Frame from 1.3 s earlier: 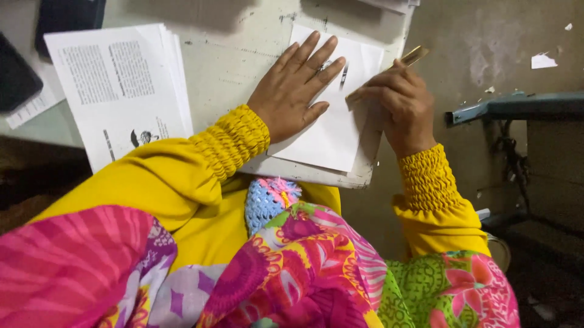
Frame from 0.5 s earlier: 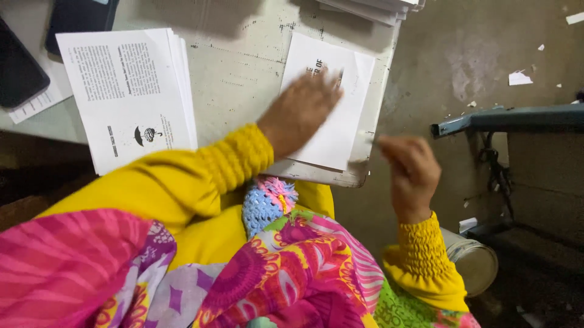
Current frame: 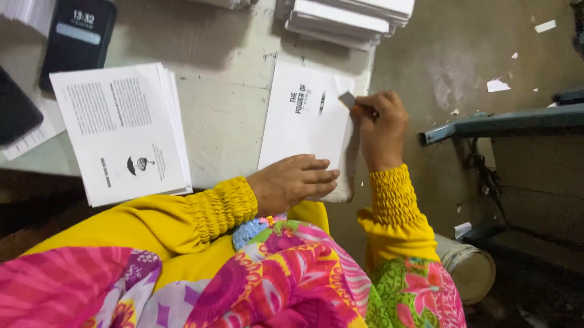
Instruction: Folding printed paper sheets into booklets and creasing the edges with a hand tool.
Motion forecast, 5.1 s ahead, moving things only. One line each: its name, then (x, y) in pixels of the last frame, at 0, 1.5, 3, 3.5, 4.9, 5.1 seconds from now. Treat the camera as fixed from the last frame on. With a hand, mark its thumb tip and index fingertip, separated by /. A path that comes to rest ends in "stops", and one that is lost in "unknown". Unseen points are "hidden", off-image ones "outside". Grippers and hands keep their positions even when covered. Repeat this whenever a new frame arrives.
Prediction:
folded sheet with title print: (304, 123) (238, 138) (266, 129) stops
flat metal creasing tool: (352, 104) (328, 149) (293, 168) (318, 99) (317, 205) (331, 150)
left hand: (311, 196)/(335, 188) (197, 167)/(186, 149) (263, 176)/(267, 140) (261, 173)/(266, 134) (273, 192)/(257, 129) (262, 188)/(256, 144)
right hand: (356, 107)/(359, 101) (327, 133)/(338, 123) (298, 169)/(301, 162) (320, 105)/(329, 102) (330, 189)/(315, 189) (330, 152)/(339, 137)

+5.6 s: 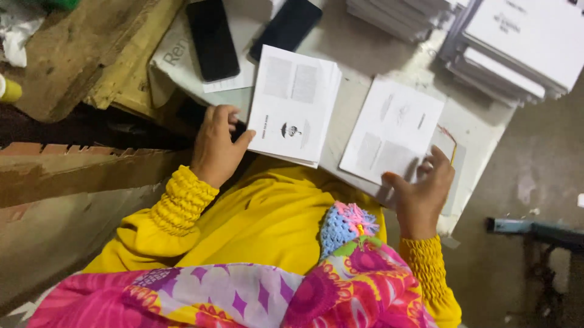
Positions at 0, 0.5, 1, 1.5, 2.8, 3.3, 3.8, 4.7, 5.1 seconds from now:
folded sheet with title print: (392, 132) (384, 140) (358, 110) (284, 127) (288, 126) (297, 125) (365, 137) (392, 120) (391, 106)
stack of folded printed pages: (294, 106) (291, 124) (298, 131) hidden hidden hidden (370, 123) (404, 102) (384, 104)
left hand: (251, 134)/(235, 111) (285, 166)/(268, 132) (289, 166)/(283, 147) (254, 143)/(264, 139) (279, 151)/(252, 138) (278, 151)/(255, 127) (322, 133)/(318, 112) (352, 121)/(346, 112) (344, 125)/(335, 111)
right hand: (383, 177)/(435, 149) (387, 183)/(437, 156) (367, 135)/(361, 103) (256, 169)/(265, 149) (321, 92)/(310, 72) (358, 124)/(372, 101) (367, 156)/(400, 135) (358, 130)/(390, 114) (384, 140)/(393, 129)

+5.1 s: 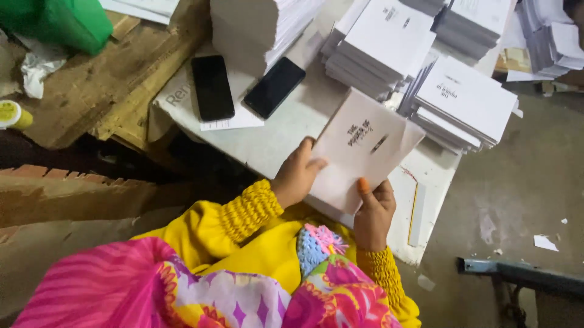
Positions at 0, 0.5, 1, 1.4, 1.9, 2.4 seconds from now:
folded sheet with title print: (365, 149) (355, 166) (368, 170) (385, 186) stops
stack of folded printed pages: (360, 147) (340, 148) (357, 154) (371, 172) stops
left hand: (327, 163)/(320, 151) (318, 175)/(324, 169) (336, 186)/(341, 181) (342, 196)/(349, 189) (342, 197)/(350, 191) (338, 200)/(345, 189)
right hand: (361, 176)/(368, 167) (356, 191)/(356, 187) (366, 192)/(365, 185) (374, 202)/(369, 184) (375, 205)/(370, 189) (369, 206)/(368, 185)

